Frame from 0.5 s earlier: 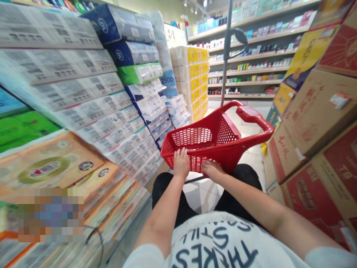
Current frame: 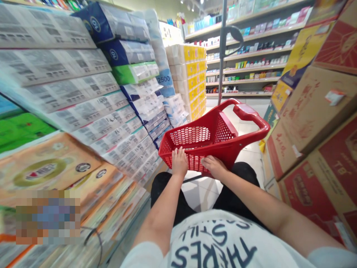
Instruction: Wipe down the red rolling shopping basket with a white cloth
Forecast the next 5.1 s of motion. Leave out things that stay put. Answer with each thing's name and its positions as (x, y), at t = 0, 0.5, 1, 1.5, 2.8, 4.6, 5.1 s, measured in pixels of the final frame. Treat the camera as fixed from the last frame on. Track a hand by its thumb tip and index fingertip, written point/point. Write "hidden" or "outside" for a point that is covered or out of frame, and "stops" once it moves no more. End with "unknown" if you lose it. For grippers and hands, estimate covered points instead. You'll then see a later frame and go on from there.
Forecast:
red rolling shopping basket: (209, 140) (209, 141) (209, 142) (207, 142) (201, 139) (213, 135) (208, 135)
white cloth: (203, 160) (204, 160) (205, 161) (206, 161) (225, 140) (209, 138) (196, 135)
left hand: (185, 155)/(185, 149) (185, 155)/(185, 149) (185, 155)/(185, 149) (184, 155)/(184, 149) (211, 144)/(207, 130) (205, 132)/(204, 138) (192, 130)/(192, 138)
right hand: (205, 168)/(201, 166) (208, 169)/(205, 169) (210, 170)/(208, 172) (209, 166)/(204, 166) (232, 140)/(223, 134) unknown

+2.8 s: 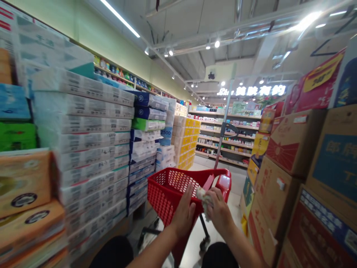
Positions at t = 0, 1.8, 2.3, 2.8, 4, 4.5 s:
red rolling shopping basket: (184, 195) (195, 193) (191, 192) (185, 192) (182, 198) (182, 198)
white cloth: (205, 201) (191, 196) (180, 189) (173, 189) (169, 191) hidden
left hand: (192, 203)/(191, 186) (189, 187)/(186, 195) (178, 182)/(176, 191) (170, 183)/(169, 191) (170, 190)/(164, 195) (174, 191)/(168, 196)

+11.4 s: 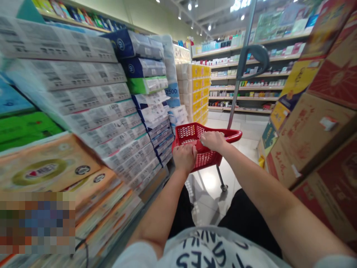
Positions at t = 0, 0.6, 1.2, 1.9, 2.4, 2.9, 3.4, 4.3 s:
red rolling shopping basket: (201, 147) (196, 151) (199, 154) (201, 155) (201, 152) (200, 151) (198, 153) (198, 154)
white cloth: (220, 135) (215, 141) (217, 144) stops
left hand: (195, 148)/(193, 151) (185, 151)/(185, 155) (183, 153)/(183, 156) (192, 150)/(191, 151) (191, 150)/(190, 153) stops
right hand: (203, 138)/(204, 143) (194, 141)/(195, 139) (195, 149)/(196, 147) unknown

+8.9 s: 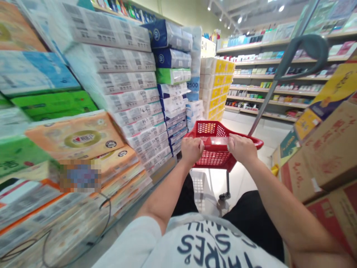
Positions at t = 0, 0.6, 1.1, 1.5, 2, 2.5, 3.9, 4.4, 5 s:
white cloth: hidden (242, 141) (242, 152) (244, 150) (247, 147) (253, 140) (260, 135) (251, 141) (240, 149)
left hand: (202, 142)/(201, 146) (202, 142)/(200, 146) (200, 142)/(200, 146) (203, 143)/(203, 146) (204, 142)/(203, 146) (204, 143)/(203, 145) (226, 162)/(233, 155) (211, 139)/(208, 138) (206, 139)/(202, 144)
right hand: (230, 139)/(230, 136) (242, 139)/(239, 139) (242, 148)/(238, 141) (246, 144)/(243, 139) (248, 146)/(244, 146) (256, 139)/(252, 142) (266, 133)/(259, 134) (247, 137)/(244, 136) (241, 145)/(239, 142)

